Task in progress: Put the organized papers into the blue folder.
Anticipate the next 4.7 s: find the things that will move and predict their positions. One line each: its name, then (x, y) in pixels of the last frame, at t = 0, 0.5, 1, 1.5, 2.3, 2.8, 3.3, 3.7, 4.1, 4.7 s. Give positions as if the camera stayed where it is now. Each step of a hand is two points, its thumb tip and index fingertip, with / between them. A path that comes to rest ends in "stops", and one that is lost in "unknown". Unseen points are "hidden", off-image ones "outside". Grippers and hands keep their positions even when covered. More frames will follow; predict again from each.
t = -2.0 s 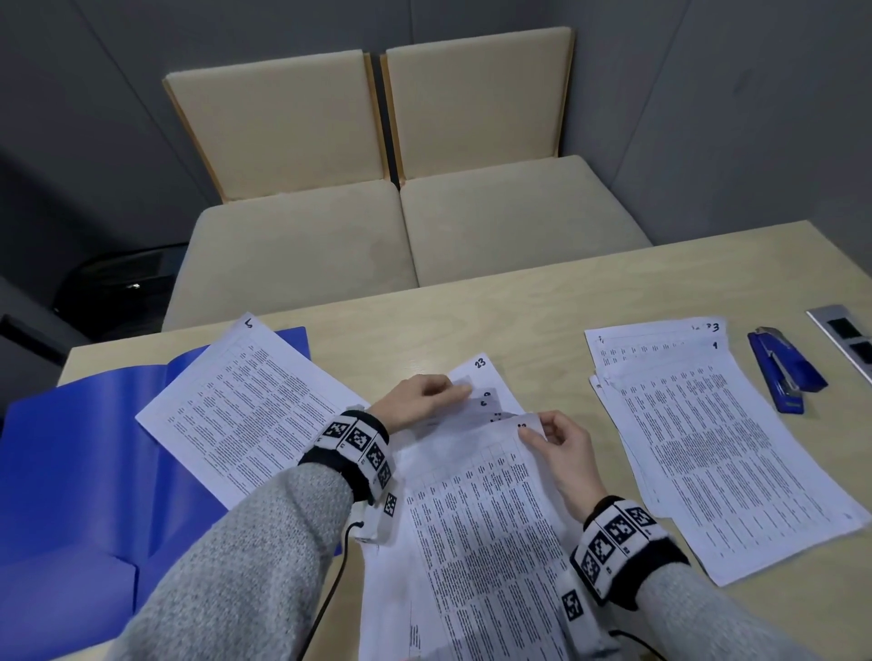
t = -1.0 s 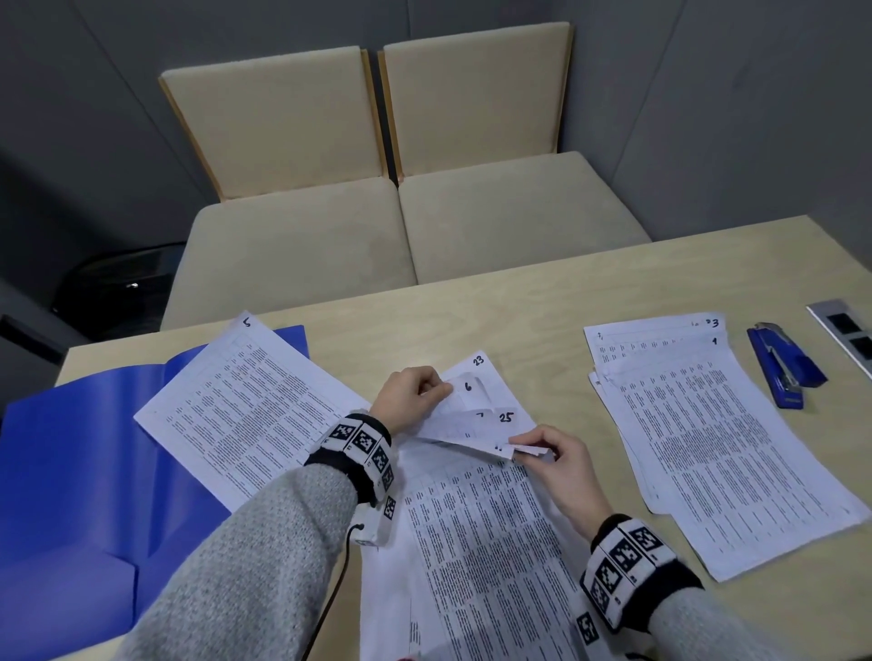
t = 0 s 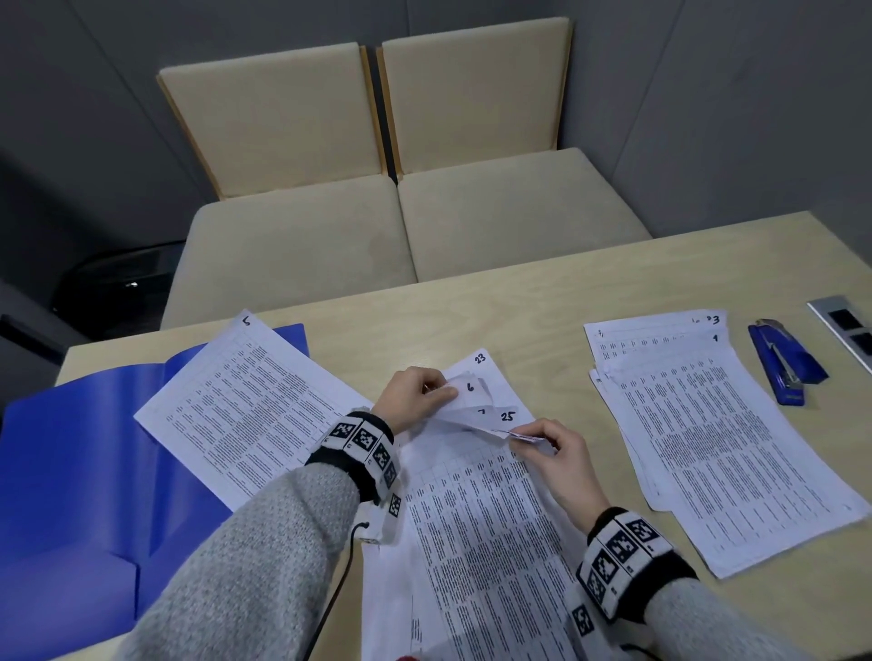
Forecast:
thick stack of numbered papers: (474, 532) (475, 532) (475, 535) (475, 536) (472, 536) (474, 537) (477, 540) (481, 541) (484, 544) (486, 556)
left hand: (455, 391)/(447, 400) (460, 405)/(455, 404) (460, 398)/(463, 402) (455, 392)/(449, 401) (477, 408)/(458, 421) (461, 396)/(448, 408) (458, 395)/(446, 408) (477, 415)/(480, 393) (489, 428)/(482, 428) (487, 431)/(474, 435)
right hand: (514, 443)/(513, 439) (517, 441)/(517, 438) (523, 438)/(532, 436) (522, 444)/(532, 441) (518, 428)/(523, 431) (525, 449)/(528, 443) (527, 461)/(529, 455) (533, 450)/(535, 451) (534, 466)/(536, 461) (545, 469)/(547, 465)

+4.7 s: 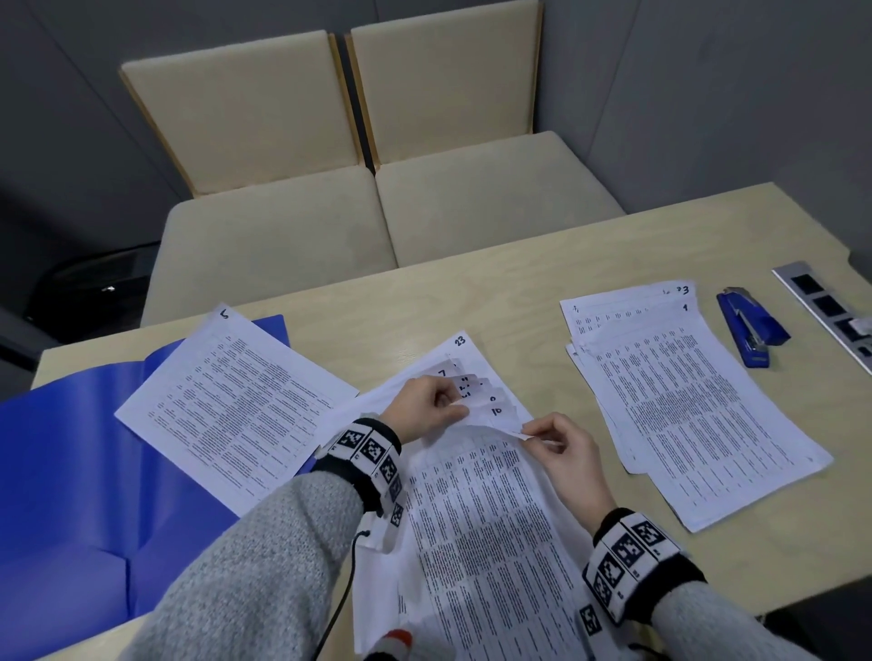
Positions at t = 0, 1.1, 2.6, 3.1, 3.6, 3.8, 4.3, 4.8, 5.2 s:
thick stack of numbered papers: (469, 525) (474, 541) (464, 488) stops
printed sheet numbered 5: (233, 410) (233, 410) (220, 403) (232, 387) (246, 369) (308, 245) (582, 360) (601, 333) (574, 344)
thin bunch of papers numbered 1–3: (688, 409) (688, 409) (661, 410) (661, 407) (691, 378) (774, 309) (687, 371) (686, 421) (686, 412)
left hand: (467, 407)/(454, 411) (468, 404)/(453, 411) (263, 454)/(211, 477) unknown
right hand: (524, 441)/(526, 436) (535, 446)/(539, 430) (685, 429)/(763, 391) (683, 425)/(747, 388) (757, 391)/(749, 376) (790, 363)/(792, 349) (739, 390)/(721, 377) (745, 413)/(752, 399) (578, 402)/(574, 400)

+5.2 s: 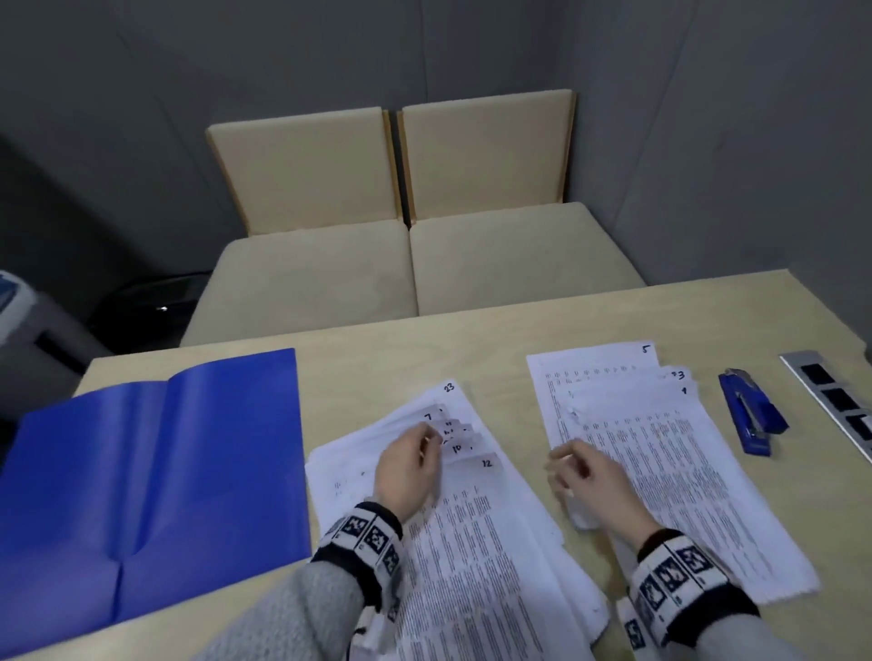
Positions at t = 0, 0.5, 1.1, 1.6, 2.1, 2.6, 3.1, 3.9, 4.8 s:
thick stack of numbered papers: (456, 545) (447, 555) (443, 558) (444, 560) (444, 559) (448, 560) (446, 561) (447, 561) (459, 523)
thin bunch of papers numbered 1–3: (674, 484) (674, 484) (674, 484) (674, 484) (674, 484) (674, 484) (674, 484) (674, 484) (659, 504)
left hand: (437, 436)/(440, 446) (434, 527)/(416, 472) (430, 499)/(422, 502) (430, 508)/(446, 468) (439, 507)/(443, 473) (435, 496)/(441, 484) (455, 460)/(447, 435) (447, 464)/(441, 479) (353, 262)/(389, 250)
right hand: (557, 466)/(553, 464) (495, 500)/(506, 482) (483, 500)/(495, 502) (474, 498)/(478, 486) (479, 504)/(484, 497) (482, 499)/(497, 482) (472, 506)/(483, 503) (479, 506)/(493, 505) (613, 406)/(602, 359)

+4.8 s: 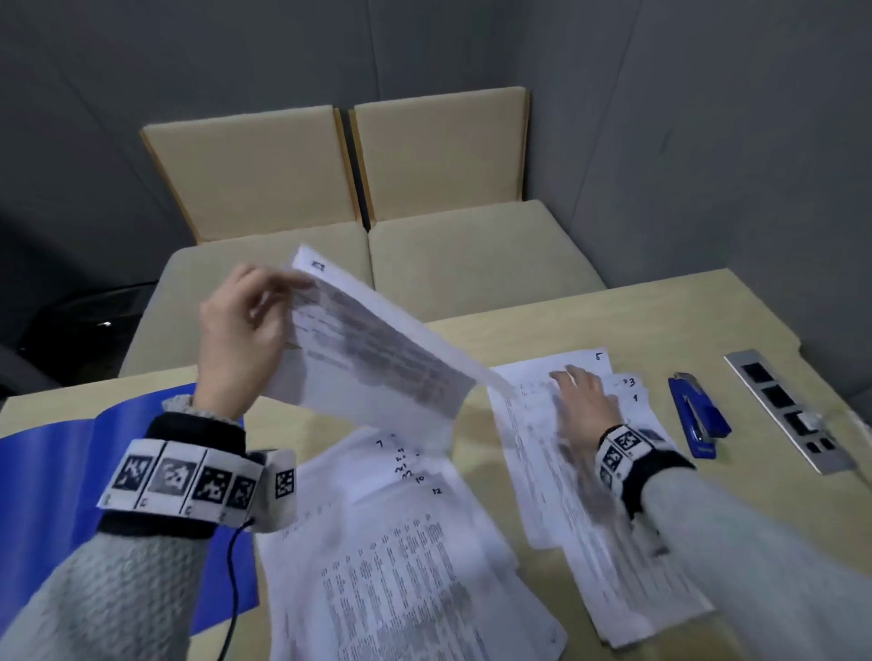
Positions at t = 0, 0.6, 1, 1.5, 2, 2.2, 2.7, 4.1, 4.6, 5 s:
thick stack of numbered papers: (395, 566) (395, 566) (395, 566) (395, 566) (412, 571) (412, 577) (401, 576) stops
thin bunch of papers numbered 1–3: (613, 518) (647, 508) (677, 511) (642, 510) (633, 517) stops
printed sheet numbered 4: (375, 354) (438, 254) (557, 395) (563, 418) (561, 407) stops
left hand: (279, 296)/(316, 284) (354, 257)/(373, 243) (500, 325)/(524, 329) (513, 404)/(527, 404) (402, 524)/(385, 481) (402, 533)/(402, 504) (398, 529)/(385, 459) (392, 536)/(375, 490) (392, 539)/(371, 497) (389, 539)/(370, 500)
right hand: (568, 418)/(556, 370) (606, 422)/(595, 422) (665, 431)/(659, 425) (607, 435)/(582, 409) (440, 514)/(438, 490) (442, 519)/(446, 481) (424, 510)/(428, 495) (420, 496)/(429, 458) (401, 504)/(422, 457) (425, 457)/(424, 461)

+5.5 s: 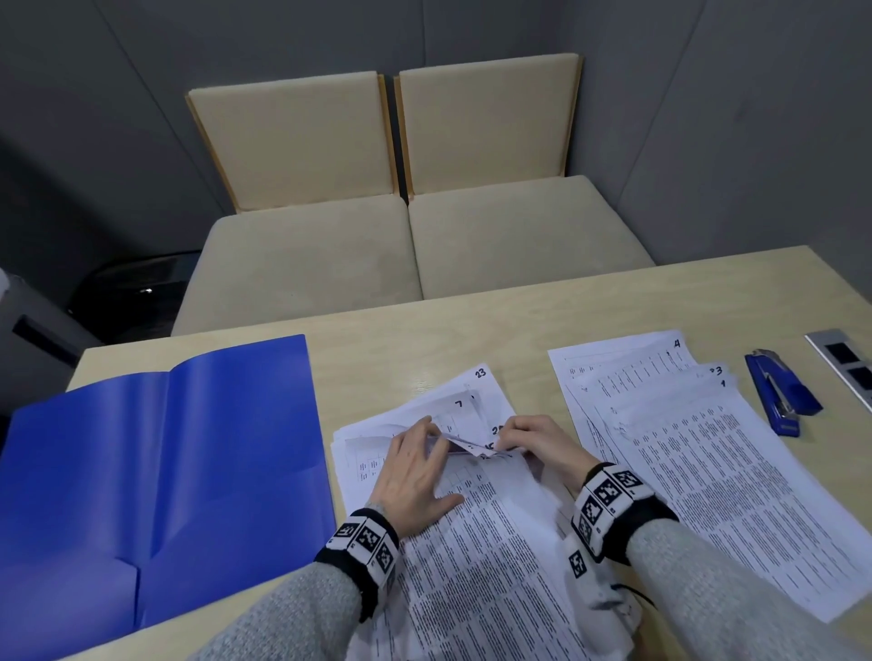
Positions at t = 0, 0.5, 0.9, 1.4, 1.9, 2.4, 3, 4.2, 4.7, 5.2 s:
thick stack of numbered papers: (474, 534) (473, 538) (474, 541) (478, 541) (479, 541) (477, 544) (477, 548) (467, 555) (454, 542) (462, 536)
printed sheet numbered 8: hidden hidden hidden hidden hidden (484, 464) (477, 474) (310, 473) (227, 559) (165, 578)
printed sheet numbered 7: (435, 412) hidden hidden hidden hidden hidden hidden hidden hidden (458, 405)
left hand: (464, 495)/(450, 447) (462, 490)/(445, 441) (458, 490)/(444, 454) (463, 483)/(445, 447) (457, 466)/(439, 454) (463, 467)/(445, 444) (459, 440)/(452, 426) (271, 356)/(273, 366) (234, 433)/(239, 418) (461, 405)/(456, 406)
right hand: (496, 445)/(505, 449) (520, 432)/(508, 429) (517, 436)/(508, 432) (511, 442)/(518, 447) (531, 430)/(531, 435) (521, 464)/(517, 449) (506, 461)/(513, 461) (518, 438)/(504, 453) (484, 476)/(506, 455) (492, 486)/(513, 474)

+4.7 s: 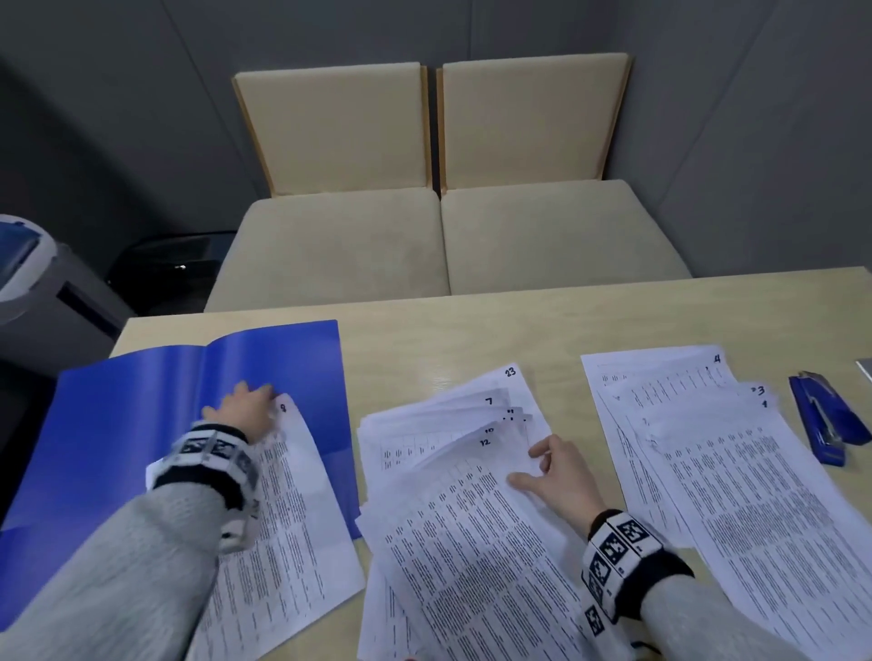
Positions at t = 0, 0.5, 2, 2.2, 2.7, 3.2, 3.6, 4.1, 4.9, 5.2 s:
printed sheet numbered 8: (266, 532) (251, 543) stops
printed sheet numbered 7: hidden (491, 402) (467, 393) (345, 331) (235, 553) (224, 525) stops
printed sheet numbered 6: hidden hidden hidden (449, 408) (449, 408) (481, 411) (475, 419) (360, 345) (122, 428) (209, 572)
left hand: (265, 411)/(270, 396) (491, 402)/(486, 403) (434, 329)/(464, 316) (251, 218)/(268, 218) (253, 425)/(266, 429) (474, 411)/(467, 404) (466, 403)/(463, 405) (258, 249)/(281, 259) (37, 310)/(63, 313) (200, 423)/(204, 432)
right hand: (509, 476)/(532, 457) (516, 487)/(540, 476) (515, 476)/(527, 481) (519, 474)/(529, 481) (519, 475)/(530, 480) (525, 483)/(530, 489) (536, 482)/(536, 460) (538, 476)/(535, 479) (534, 471)/(528, 444) (535, 473)/(536, 473)

